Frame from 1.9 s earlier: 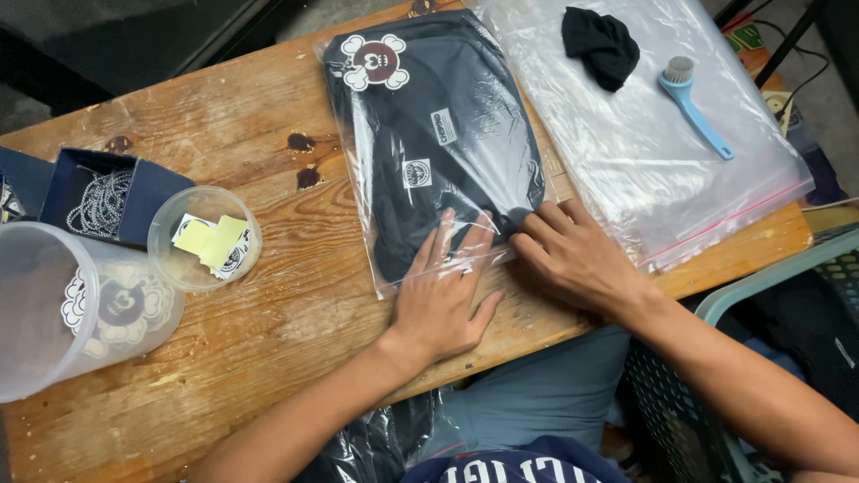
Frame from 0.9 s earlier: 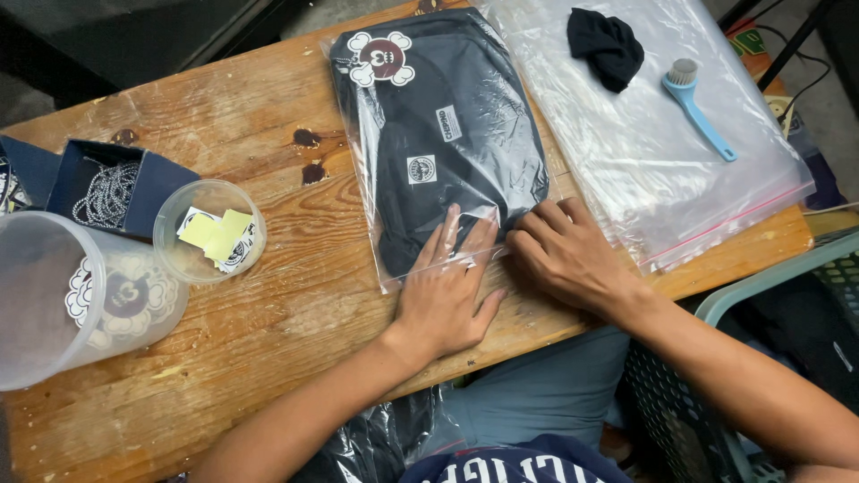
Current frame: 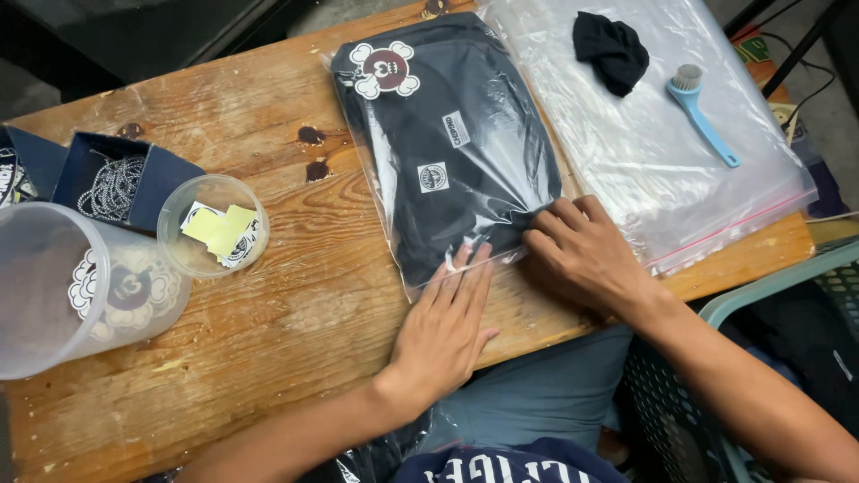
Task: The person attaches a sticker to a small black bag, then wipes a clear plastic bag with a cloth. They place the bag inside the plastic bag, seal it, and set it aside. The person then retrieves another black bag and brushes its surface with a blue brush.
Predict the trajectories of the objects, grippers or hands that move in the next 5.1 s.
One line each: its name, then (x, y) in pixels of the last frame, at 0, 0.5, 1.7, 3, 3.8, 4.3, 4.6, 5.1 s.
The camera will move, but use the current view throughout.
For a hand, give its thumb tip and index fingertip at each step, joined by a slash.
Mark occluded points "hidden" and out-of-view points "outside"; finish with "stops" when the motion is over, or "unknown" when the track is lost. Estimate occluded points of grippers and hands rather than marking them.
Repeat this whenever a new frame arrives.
left hand: (503, 328)/(495, 259) (501, 325)/(490, 257) (485, 264)/(485, 259) (450, 269)/(442, 254) (455, 253)/(445, 259) (461, 251)/(448, 257) stops
right hand: (539, 235)/(540, 241) (523, 239)/(534, 246) (517, 248)/(524, 248) (527, 249)/(530, 248) (520, 251)/(534, 251) (513, 252)/(519, 251) (510, 250)/(515, 246) (507, 251)/(514, 257)

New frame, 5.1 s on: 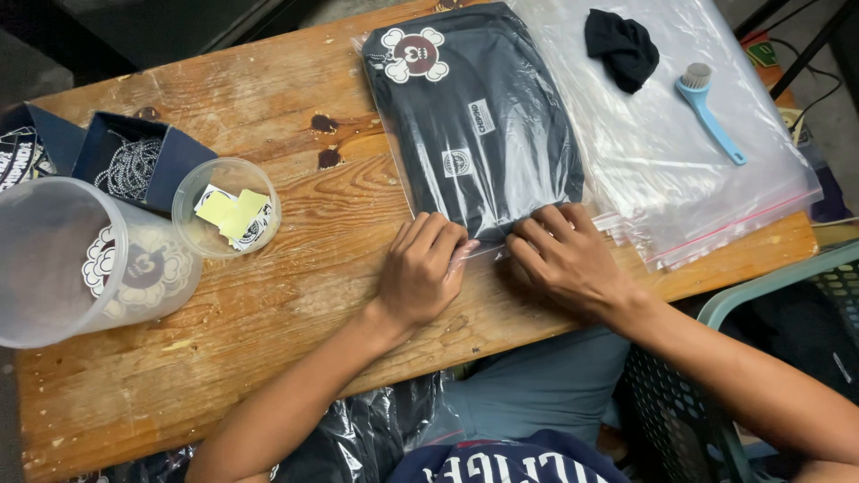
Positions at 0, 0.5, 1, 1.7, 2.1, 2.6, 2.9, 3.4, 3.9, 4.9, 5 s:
left hand: (474, 240)/(462, 246) (471, 239)/(459, 244) (471, 240)/(460, 244) (464, 255)/(464, 230) (465, 248)/(468, 226) (463, 249)/(448, 227) (462, 254)/(446, 231) (448, 251)/(439, 243) (436, 255)/(423, 248) (416, 252)/(412, 247) (418, 252)/(412, 249)
right hand: (514, 240)/(521, 245) (505, 243)/(512, 247) (498, 245)/(502, 247) (508, 236)/(515, 243) (500, 236)/(504, 237) (498, 235)/(507, 238) (488, 240)/(494, 242) (473, 243)/(483, 246) (459, 247)/(469, 249) (434, 249)/(447, 248) (430, 251)/(446, 250)

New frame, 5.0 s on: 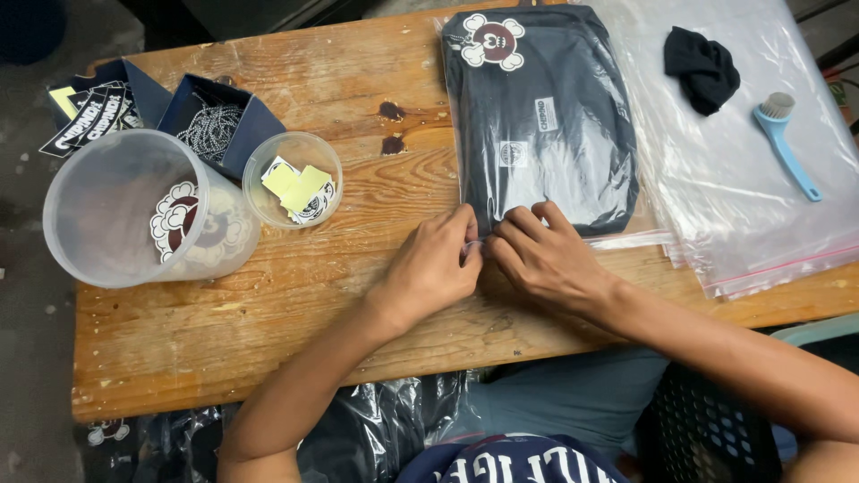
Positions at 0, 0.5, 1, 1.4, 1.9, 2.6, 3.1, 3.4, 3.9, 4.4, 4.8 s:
black bag in clear plastic zip bag: (538, 126) (539, 125) (539, 125) (539, 126) (516, 148) (531, 186) (577, 216) (527, 221) (526, 227) (529, 227) (534, 227)
left hand: (476, 246)/(471, 242) (472, 250)/(468, 245) (472, 251)/(469, 245) (471, 255)/(468, 246) (395, 265)/(411, 237) (525, 271)/(529, 191) (580, 277)/(590, 207) (474, 224)/(478, 217) (521, 216)/(535, 157) (508, 222)/(526, 167) (510, 176)/(551, 147)
right hand: (489, 246)/(505, 248) (502, 248)/(507, 246) (495, 249)/(504, 247) (485, 253)/(499, 247) (543, 195)/(566, 153) (605, 108)/(644, 113) (682, 149)/(621, 145) (547, 231)/(556, 187) (493, 268)/(533, 175) (486, 269)/(519, 187) (486, 273)/(513, 195)

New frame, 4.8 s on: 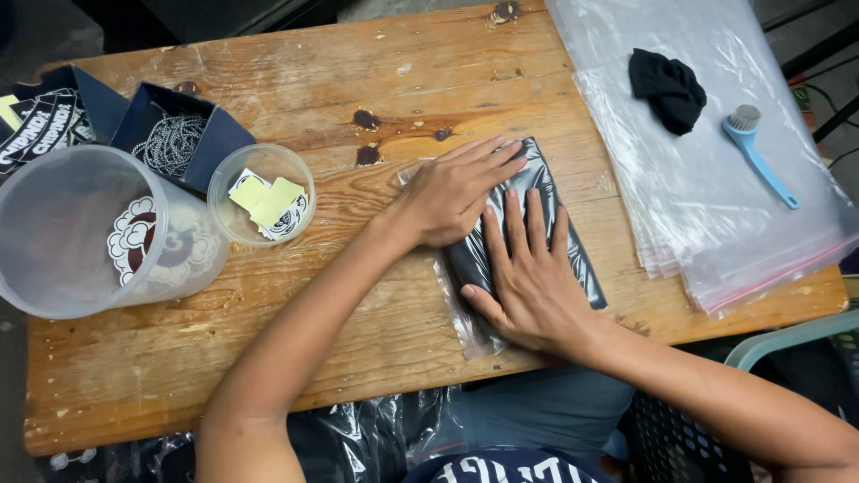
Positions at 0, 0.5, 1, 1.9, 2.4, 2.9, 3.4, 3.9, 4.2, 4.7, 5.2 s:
black bag in clear plastic zip bag: (510, 241) (511, 240) (518, 246) (518, 242) (522, 248) (524, 249) (522, 256) (519, 258) stops
left hand: (486, 189)/(526, 160) (486, 189)/(511, 160) (485, 280)/(491, 254) (489, 281)/(493, 257) (491, 286)/(497, 260) (492, 286)/(499, 260) (428, 214)/(429, 209) (423, 216)/(430, 211) (412, 207)/(422, 199) (409, 202)/(420, 201) (405, 198)/(412, 196)
right hand: (463, 289)/(488, 210) (477, 300)/(472, 261) (426, 174)/(425, 147) (409, 174)/(431, 172) (419, 173)/(438, 170) (424, 182)/(443, 184) (424, 198)/(439, 193) (414, 200)/(421, 195) (410, 178)/(406, 163) (408, 167)/(405, 154) (411, 172)/(407, 162)

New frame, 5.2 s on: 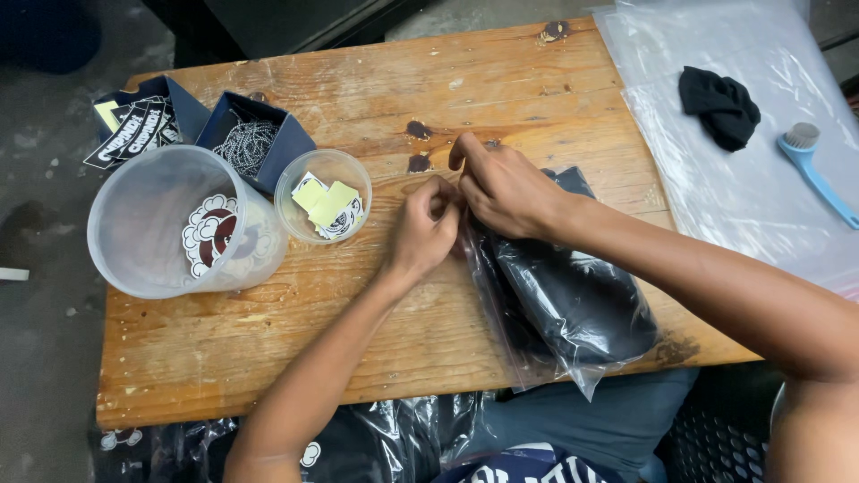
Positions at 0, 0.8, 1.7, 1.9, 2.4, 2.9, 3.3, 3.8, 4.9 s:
black bag in clear plastic zip bag: (561, 271) (560, 278) (568, 215) (470, 263) (407, 425) stops
black bag with white label: hidden hidden hidden hidden hidden hidden outside outside (837, 311)
left hand: (455, 204)/(461, 203) (469, 199)/(471, 205) (454, 269)/(414, 230) (323, 408)/(262, 335) outside outside outside (847, 405)/(801, 356) (853, 168)/(805, 155)
right hand: (468, 178)/(463, 169) (499, 174)/(489, 155) (750, 216)/(730, 219) (640, 226)/(631, 188) (327, 467)/(299, 446) (663, 399)/(637, 375) outside outside outside

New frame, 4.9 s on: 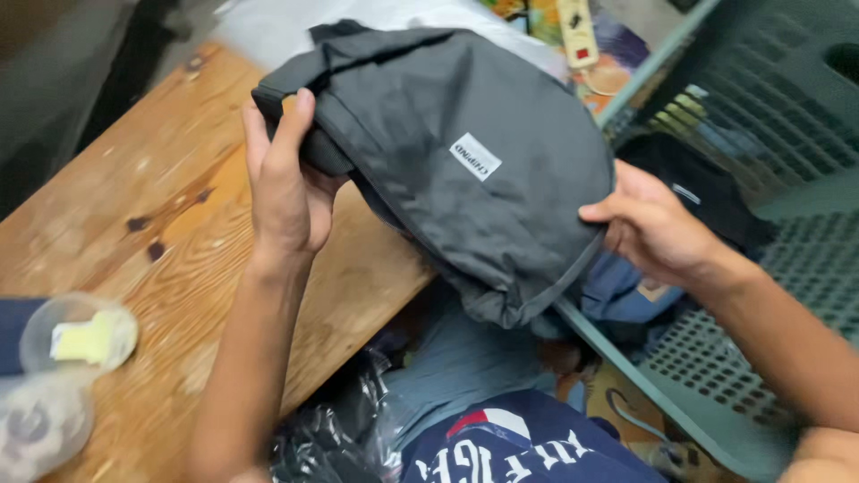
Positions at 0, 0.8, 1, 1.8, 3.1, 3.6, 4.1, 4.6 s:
black bag with white label: (463, 168) (270, 249) (265, 257) (284, 246) (262, 255) (262, 255) (262, 256) (249, 256)
blue brush: (371, 74) (371, 74) (474, 56) (329, 252) (364, 200) (379, 256) (398, 263) (301, 195)
left hand: (307, 93)/(294, 97) (218, 262)/(181, 273) (218, 262)/(188, 273) (202, 273)/(202, 275) (243, 272)/(236, 292) (230, 271)/(234, 290) (245, 273)/(237, 293) (217, 273)/(224, 262)
right hand: (584, 215)/(565, 175) (410, 108)/(431, 109) (440, 53)/(461, 41) (222, 269)/(218, 269) (278, 222)/(272, 212) (295, 283)/(291, 272) (309, 286)/(304, 284) (232, 214)/(219, 207)

